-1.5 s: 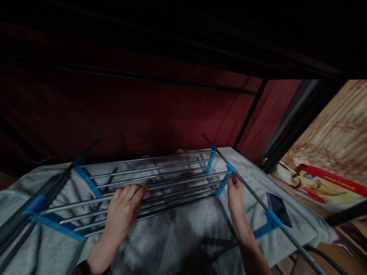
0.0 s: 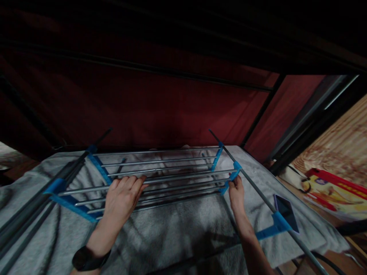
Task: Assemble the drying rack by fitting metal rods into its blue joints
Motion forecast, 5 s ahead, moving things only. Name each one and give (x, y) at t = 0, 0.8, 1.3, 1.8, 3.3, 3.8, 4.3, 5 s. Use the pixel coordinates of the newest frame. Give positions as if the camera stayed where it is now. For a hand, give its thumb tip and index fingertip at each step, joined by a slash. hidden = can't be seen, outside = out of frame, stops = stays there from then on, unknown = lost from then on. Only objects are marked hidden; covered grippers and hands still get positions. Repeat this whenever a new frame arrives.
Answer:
drying rack frame with blue joints: (163, 187) (172, 192) (175, 192) (170, 191) (173, 183) (177, 181) (176, 181) (177, 184)
silver metal rod: (161, 179) (166, 181) (170, 180) (168, 179) (172, 168) (174, 167) (174, 168) (174, 172)
left hand: (146, 184)/(145, 179) (141, 188)/(139, 177) (140, 186)/(137, 185) (85, 214)/(78, 212) (99, 199)/(96, 201) (98, 197)/(97, 198) (95, 197)/(95, 198) (95, 201)/(94, 201)
right hand: (230, 182)/(231, 173) (230, 184)/(230, 179) (228, 185)/(230, 181) (226, 183)/(227, 183) (224, 174)/(226, 174) (183, 201)/(181, 200) (158, 194)/(155, 199) (172, 197)/(173, 203)

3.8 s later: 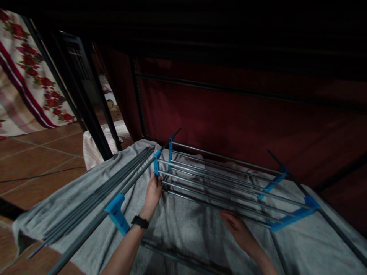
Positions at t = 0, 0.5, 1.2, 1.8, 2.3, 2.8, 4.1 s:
drying rack frame with blue joints: (217, 194) (216, 192) (216, 194) (218, 190) (218, 186) (217, 182) (221, 189)
silver metal rod: (221, 179) (221, 180) (220, 184) (223, 178) (223, 174) (220, 170) (225, 176)
left hand: (161, 178)/(160, 178) (160, 178)/(160, 178) (159, 180)/(158, 180) (161, 173)/(161, 174) (163, 169)/(163, 170) (163, 170)/(164, 170) (160, 173)/(159, 173)
right hand: (224, 219)/(220, 216) (202, 199)/(197, 202) (221, 209)/(218, 216) (199, 215)/(197, 204) (204, 188)/(201, 182) (201, 190)/(197, 183) (195, 200)/(192, 194)

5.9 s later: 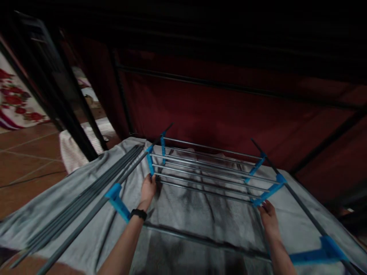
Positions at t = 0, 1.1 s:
left hand: (154, 177)/(155, 177) (154, 192)/(151, 184)
right hand: (257, 204)/(263, 200) (248, 206)/(255, 200)

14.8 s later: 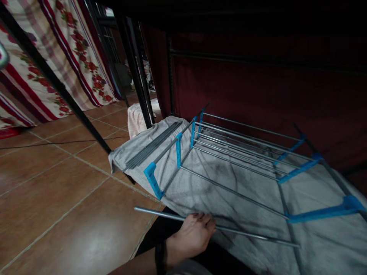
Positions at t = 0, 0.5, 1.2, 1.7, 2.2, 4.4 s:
silver metal rod: (209, 226) (229, 219) (210, 185) (226, 180) (229, 175) (230, 162)
left hand: (214, 232)/(213, 231) (232, 225)/(231, 222) (212, 188)/(220, 186) (229, 182)/(236, 180) (232, 179)/(238, 177) (238, 166)/(248, 168)

